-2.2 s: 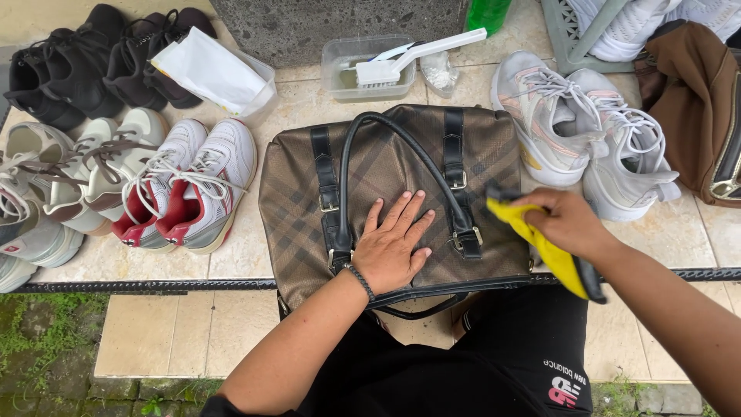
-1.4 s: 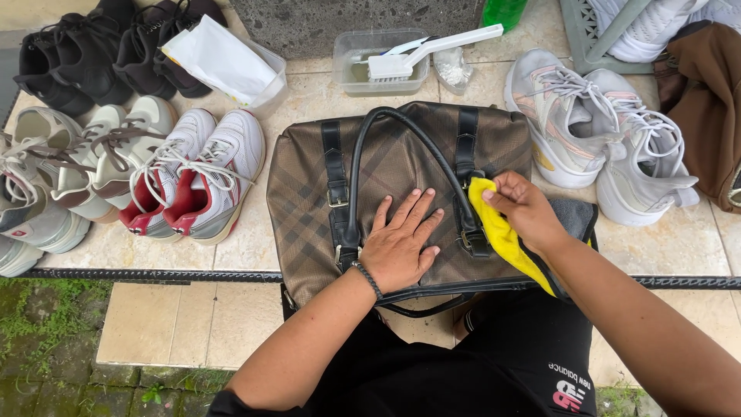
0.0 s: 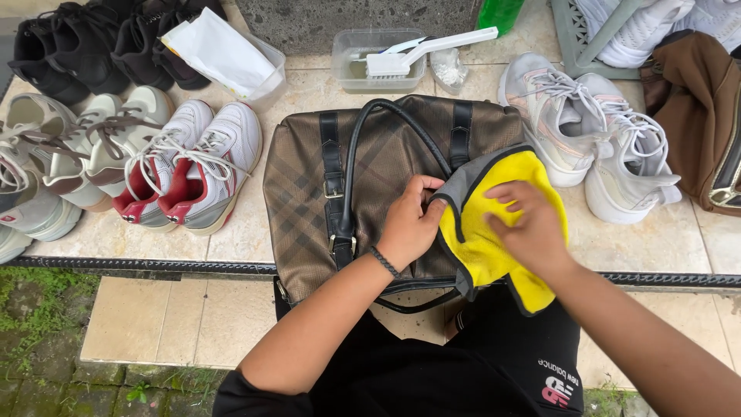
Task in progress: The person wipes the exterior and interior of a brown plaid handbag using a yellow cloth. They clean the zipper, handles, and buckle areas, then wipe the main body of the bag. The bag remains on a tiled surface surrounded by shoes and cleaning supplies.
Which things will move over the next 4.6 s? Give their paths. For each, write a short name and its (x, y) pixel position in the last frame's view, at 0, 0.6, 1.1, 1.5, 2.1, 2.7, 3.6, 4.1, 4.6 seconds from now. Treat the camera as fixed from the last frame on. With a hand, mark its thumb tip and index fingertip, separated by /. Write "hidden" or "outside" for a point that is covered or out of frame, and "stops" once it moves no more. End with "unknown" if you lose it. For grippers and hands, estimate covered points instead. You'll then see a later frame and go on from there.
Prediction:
yellow and gray cloth: (500, 227) (505, 228) (505, 228) (506, 232) (556, 236) (539, 244) (530, 246) (543, 254) (541, 245)
left hand: (442, 201)/(440, 185) (443, 180)/(433, 159) (459, 168)/(444, 156) (477, 176)/(459, 163) (453, 204)/(440, 188) (466, 322)/(455, 314) (467, 332)/(458, 329) (460, 332)/(450, 328) (471, 278)/(479, 265)
right hand: (488, 220)/(490, 197) (464, 204)/(475, 195) (495, 229)/(486, 204) (472, 224)/(475, 202) (599, 226)/(597, 205) (557, 212)/(562, 193) (486, 226)/(474, 232) (523, 261)/(505, 254) (482, 274)/(480, 266)

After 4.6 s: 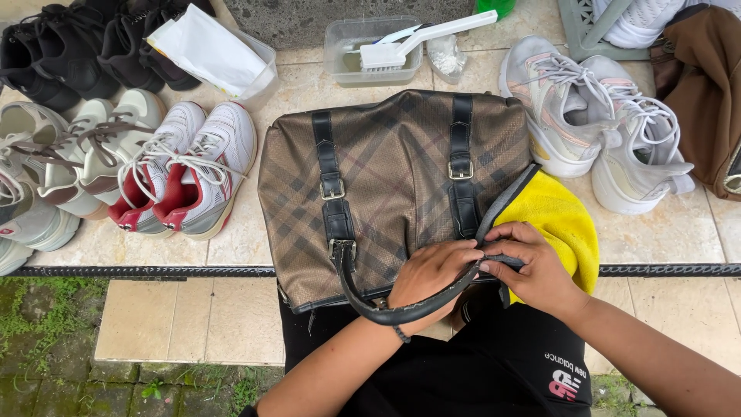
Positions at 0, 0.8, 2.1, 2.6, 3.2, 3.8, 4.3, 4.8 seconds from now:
yellow and gray cloth: (542, 234) (537, 243) (529, 234) (531, 232) (528, 230) (518, 224) stops
left hand: (470, 271)/(478, 257) (473, 268)/(474, 258) (465, 229)/(453, 216) (454, 172)/(456, 161) (460, 177)/(453, 171) (456, 157)/(452, 159) stops
right hand: (482, 265)/(479, 257) (520, 194)/(529, 183) (482, 202)/(474, 189) (488, 199)/(477, 189) (483, 199)/(481, 185) (472, 174)/(475, 164) (471, 187)/(468, 173) (468, 180)/(465, 172)

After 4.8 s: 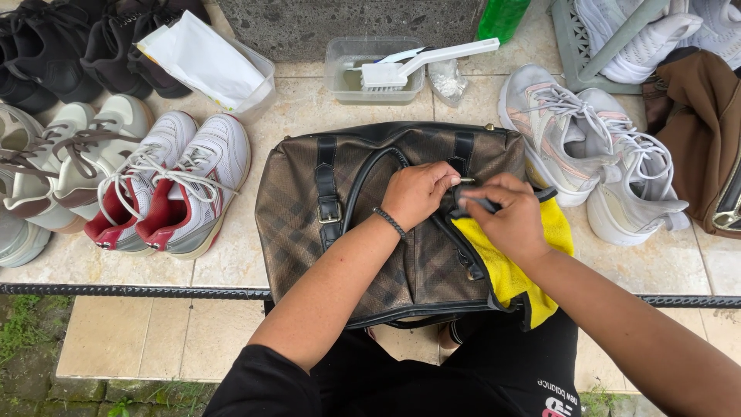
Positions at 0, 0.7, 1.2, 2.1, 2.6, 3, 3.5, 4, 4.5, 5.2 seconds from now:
yellow and gray cloth: (516, 253) (517, 250) (513, 248) (564, 256) (512, 243) (516, 244) (515, 246) (514, 245) (529, 251) (538, 245)
left hand: (458, 176)/(453, 181) (456, 176)/(452, 182) (457, 175)/(453, 180) (450, 174)/(449, 180) (453, 170)/(449, 175) (456, 171)/(451, 176) (457, 173)/(451, 177) (458, 172)/(453, 177) (454, 178)/(454, 181) (453, 205)/(464, 174)
right hand: (466, 201)/(463, 193) (461, 197)/(456, 189) (463, 194)/(460, 184) (649, 220)/(645, 213) (463, 183)/(471, 176) (473, 196)/(480, 195) (469, 195)/(475, 194) (472, 198)/(478, 194) (535, 210)/(538, 208) (475, 223)/(487, 201)

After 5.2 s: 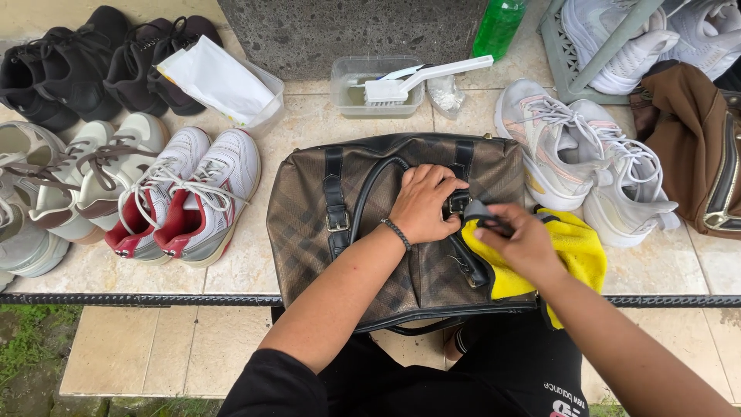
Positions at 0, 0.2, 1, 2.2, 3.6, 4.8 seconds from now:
left hand: (453, 218)/(463, 187) (447, 198)/(449, 170) (456, 199)/(453, 164) (456, 216)/(447, 223) (435, 202)/(449, 183) (451, 207)/(458, 195)
right hand: (475, 235)/(487, 213) (488, 219)/(499, 206) (477, 233)/(469, 230) (462, 195)/(456, 185) (461, 196)/(462, 193) (455, 198)/(461, 197)

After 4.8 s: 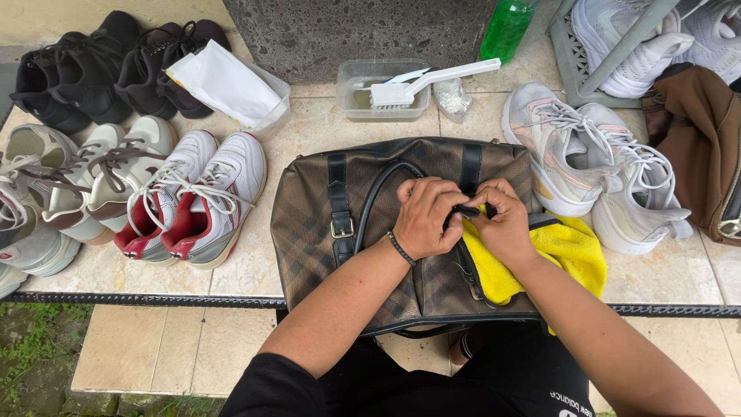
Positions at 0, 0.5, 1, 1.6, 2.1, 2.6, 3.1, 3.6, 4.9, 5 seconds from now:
yellow and gray cloth: (536, 257) (532, 259) (532, 262) (536, 265) (536, 265) (535, 263) (532, 264) (537, 262) (552, 264) (554, 264)
left hand: (458, 213)/(465, 202) (451, 215)/(457, 194) (458, 216)/(451, 220) (452, 218)/(446, 228) (451, 216)/(448, 225) (455, 210)/(456, 212) (459, 211)/(461, 209) (452, 201)/(461, 196) (466, 211)/(466, 206) (467, 208)/(464, 205)
right hand: (462, 204)/(468, 203) (469, 210)/(479, 216) (470, 225)/(474, 224) (481, 205)/(465, 188) (481, 225)/(463, 208) (472, 212)/(467, 204) (474, 219)/(489, 210) (500, 214)/(493, 203) (517, 216)/(506, 208) (519, 218)/(508, 211)

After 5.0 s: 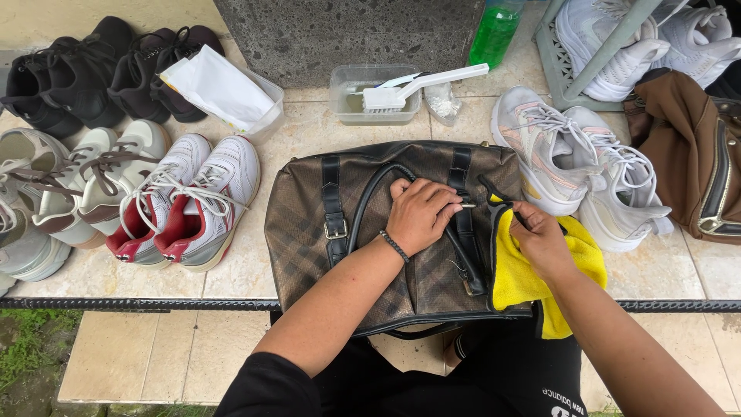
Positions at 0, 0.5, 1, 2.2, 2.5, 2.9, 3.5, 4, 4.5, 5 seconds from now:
yellow and gray cloth: (544, 259) (527, 262) (519, 261) (514, 250) (518, 253) (525, 255) (523, 258) (522, 258) (531, 256) (528, 261)
left hand: (459, 206)/(456, 203) (458, 200)/(449, 202) (457, 204)/(451, 209) (432, 202)/(448, 182) stops
right hand: (510, 216)/(499, 209) (484, 221)/(476, 211) (467, 217)/(466, 219) (466, 207)/(472, 190) (475, 213)/(472, 197) (482, 227)/(475, 208) (466, 228)/(462, 206) (462, 228)/(458, 216) (486, 221)/(482, 213) (475, 241)/(465, 234)

